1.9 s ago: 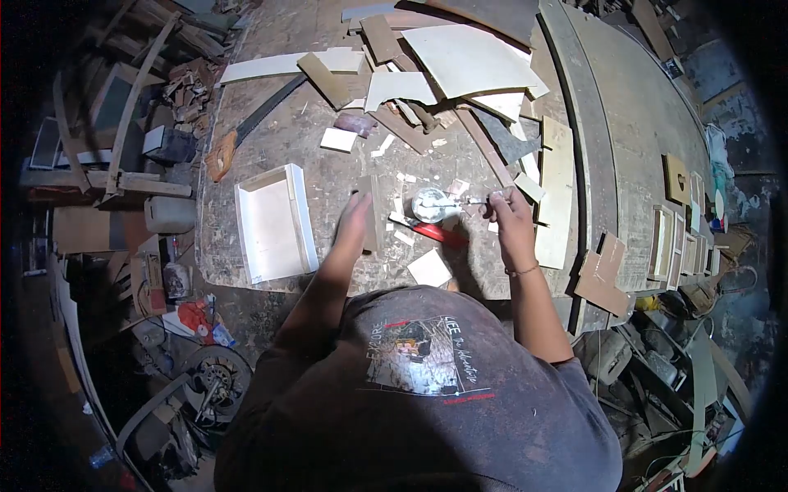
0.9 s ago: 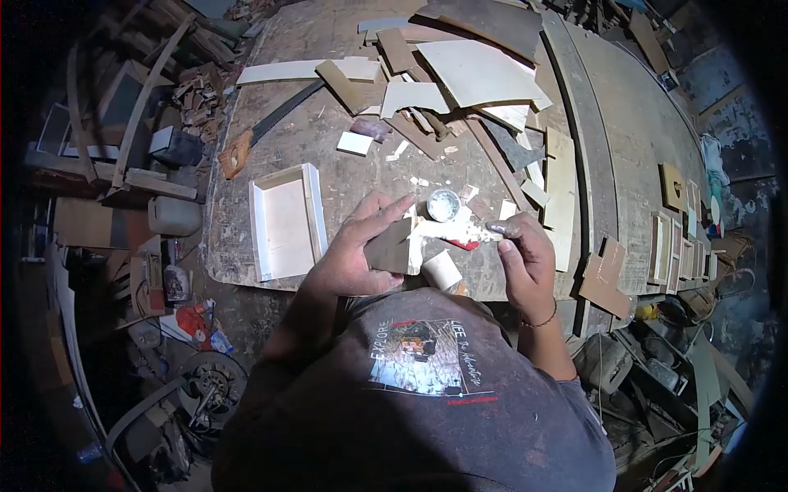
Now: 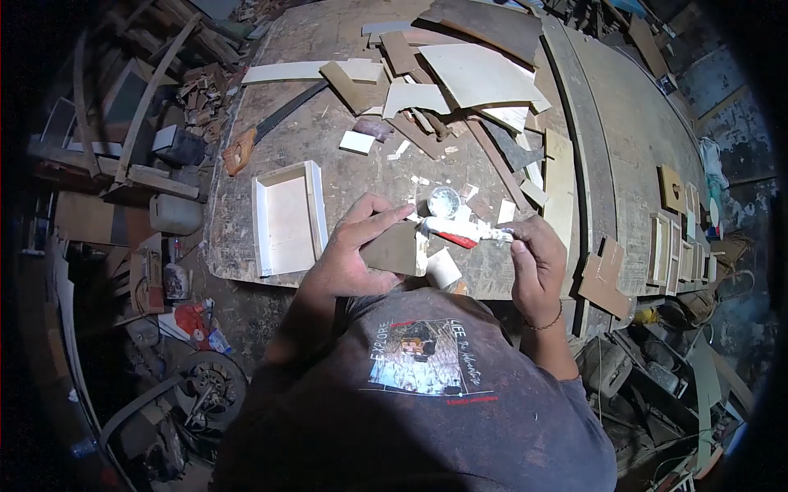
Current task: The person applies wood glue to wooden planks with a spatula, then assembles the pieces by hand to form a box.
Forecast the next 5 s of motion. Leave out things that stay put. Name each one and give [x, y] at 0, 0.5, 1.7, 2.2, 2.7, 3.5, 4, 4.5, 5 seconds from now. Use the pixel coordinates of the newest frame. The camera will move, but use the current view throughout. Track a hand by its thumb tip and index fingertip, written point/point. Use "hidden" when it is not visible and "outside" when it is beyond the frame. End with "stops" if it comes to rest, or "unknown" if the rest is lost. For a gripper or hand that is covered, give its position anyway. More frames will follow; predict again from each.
glue spatula: [468, 229] [455, 263] [466, 293] [434, 309] [411, 347] [403, 343] [424, 283] [406, 230] [436, 217]
small wooden plank: [396, 246] [390, 255] [357, 238] [385, 257] [363, 283] [365, 266] [357, 221] [359, 195] [360, 174]
left hand: [399, 271]/[414, 207] [394, 287]/[409, 217] [318, 212]/[354, 208] [348, 229]/[382, 231] [312, 261]/[351, 247] [313, 238]/[361, 227] [318, 199]/[357, 191] [313, 180]/[348, 178] [320, 156]/[350, 155]
right hand: [513, 244]/[505, 233] [499, 268]/[487, 254] [503, 303]/[493, 290] [481, 308]/[473, 294] [453, 345]/[447, 340] [449, 340]/[450, 361] [465, 291]/[453, 310] [446, 245]/[444, 259] [467, 238]/[455, 259]

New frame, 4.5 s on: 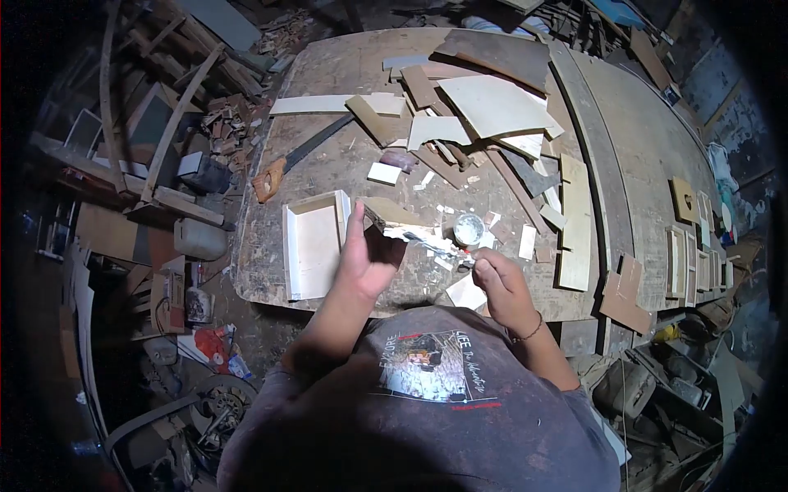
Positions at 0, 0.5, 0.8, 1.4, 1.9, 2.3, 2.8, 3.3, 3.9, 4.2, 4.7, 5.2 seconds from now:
glue spatula: [440, 247] [462, 240] [438, 237] [447, 233] [459, 242] [462, 243] [473, 239] [480, 232] [477, 220] stops
small wooden plank: [394, 218] [394, 199] [408, 206] [405, 205] [409, 204] [406, 203] [413, 213] [382, 216] [353, 245] [352, 264] [297, 289] [296, 306]
left hand: [351, 203]/[383, 202] [358, 181]/[384, 182] [377, 184]/[403, 186] [380, 184]/[408, 187] [380, 184]/[407, 189] [377, 182]/[403, 187] [383, 190]/[414, 199] [352, 203]/[380, 206] [331, 239]/[348, 239] [333, 263]/[342, 262] [302, 295]/[309, 286] [270, 305]/[274, 301]
right hand: [476, 262]/[473, 275] [495, 254]/[484, 276] [477, 252]/[468, 271] [474, 251]/[473, 247] [489, 253]/[495, 241] [485, 253]/[491, 245] [499, 250]/[506, 246] [493, 241]/[497, 234] [482, 229]/[483, 204] [414, 255]/[414, 232] [312, 297]/[308, 283] [311, 298]/[308, 286]

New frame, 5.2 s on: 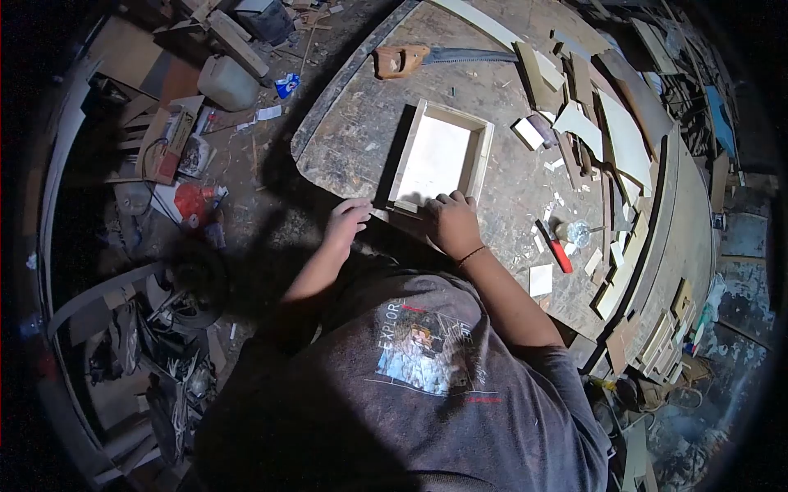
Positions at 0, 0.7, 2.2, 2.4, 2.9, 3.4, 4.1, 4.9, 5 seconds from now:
small wooden plank: [404, 223] [414, 219] [425, 228] [426, 226] [433, 220] [436, 218] [436, 218] [426, 218] [425, 218]
left hand: [366, 208]/[369, 202] [391, 203]/[389, 197] [396, 211]/[388, 198] [408, 219]/[400, 191] [435, 226]/[439, 216] [434, 226]/[439, 218] [433, 226]/[440, 217] [387, 200]/[386, 191] [387, 201]/[386, 192]
right hand: [430, 223]/[432, 208] [436, 219]/[433, 213] [467, 243]/[478, 226] [464, 240]/[476, 222] [463, 241]/[474, 223] [464, 238]/[472, 225] [463, 235]/[469, 228] stops

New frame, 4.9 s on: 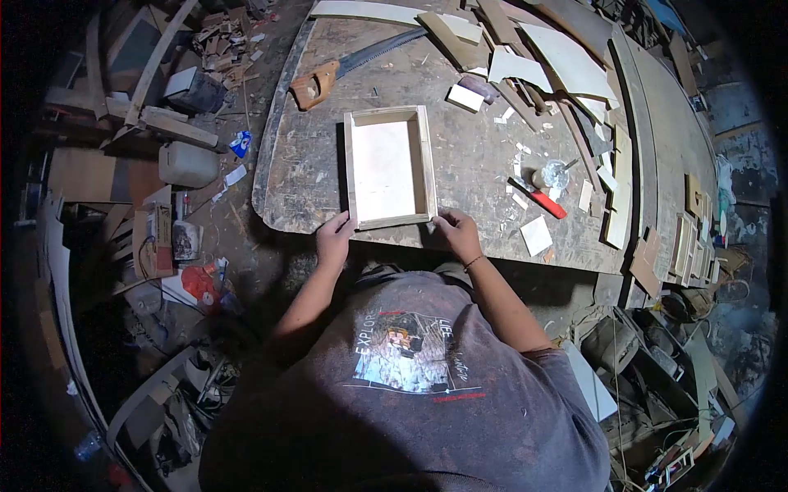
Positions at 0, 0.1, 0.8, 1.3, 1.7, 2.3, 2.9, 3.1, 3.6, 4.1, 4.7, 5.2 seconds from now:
left hand: [351, 221]/[349, 212] [351, 222]/[349, 213] [356, 221]/[351, 217] [355, 220]/[353, 221] [356, 220]/[357, 222] [365, 235]/[350, 216] [366, 234]/[364, 221] [367, 234]/[363, 218] [364, 227]/[352, 214] [365, 226]/[353, 214] [366, 225]/[356, 215] [365, 223]/[360, 218]
right hand: [436, 220]/[439, 215] [436, 220]/[439, 216] [452, 205]/[446, 207] [449, 202]/[443, 206] [449, 203]/[443, 208] [434, 223]/[443, 201] [432, 227]/[430, 212] [431, 227]/[432, 210] [427, 220]/[439, 197] stops

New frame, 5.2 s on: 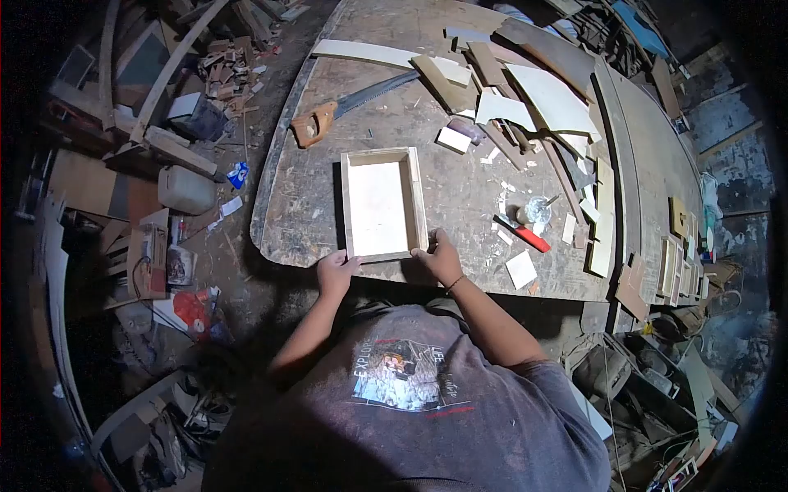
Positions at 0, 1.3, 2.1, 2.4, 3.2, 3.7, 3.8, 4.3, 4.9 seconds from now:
left hand: [358, 259]/[353, 254] [360, 259]/[354, 259] [349, 203]/[341, 198] [348, 203]/[340, 199] [349, 203]/[341, 199] [350, 203]/[340, 199] [350, 203]/[340, 197] [331, 200]/[328, 208] [333, 201]/[341, 214]
right hand: [414, 252]/[430, 238] [412, 253]/[428, 241] [410, 205]/[424, 187] [409, 206]/[424, 187] [409, 210]/[424, 186] [408, 209]/[424, 185] [408, 209]/[424, 186] [432, 199]/[434, 196] [439, 193]/[430, 206]

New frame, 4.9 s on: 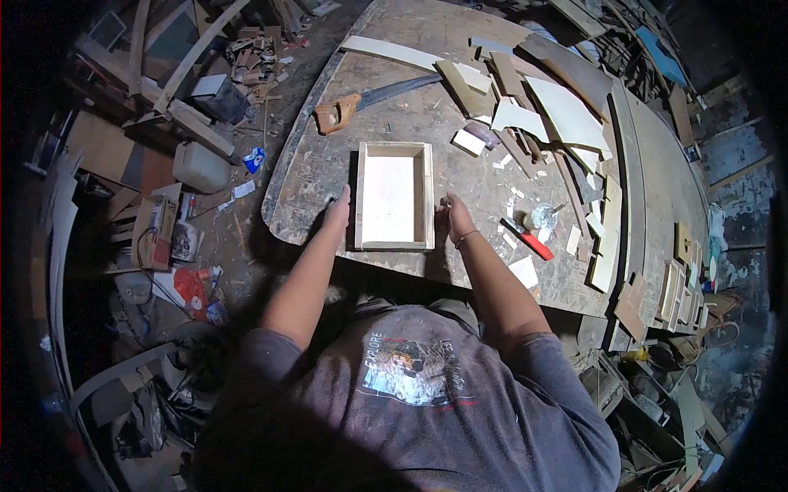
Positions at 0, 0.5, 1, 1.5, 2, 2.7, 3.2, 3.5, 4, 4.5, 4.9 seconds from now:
small wooden plank: [394, 246] [399, 243] [398, 245] [407, 275] [416, 303] [489, 297] [511, 334] [517, 343] [518, 363] [527, 354] [550, 326]
open wooden box: [394, 196] [399, 197] [400, 200] [423, 209] [436, 233] [518, 233] [538, 275] [543, 284] [545, 301] [562, 292] [597, 274]
left hand: [347, 187]/[352, 202] [360, 186]/[371, 196] [362, 191]/[372, 198] [372, 208]/[360, 201] [381, 230]/[378, 222] [472, 208]/[476, 209] [500, 254]/[495, 246] [503, 268]/[501, 261] [503, 298]/[504, 281] [524, 280]/[525, 268] [576, 250]/[572, 241]
right hand: [450, 190]/[440, 201] [441, 189]/[431, 204] [437, 196]/[425, 201] [469, 233]/[458, 208] [483, 255]/[470, 232] [568, 270]/[549, 249] [580, 309]/[563, 290] [584, 316]/[568, 295] [586, 335]/[570, 303] [597, 337]/[584, 306] [617, 325]/[611, 295]

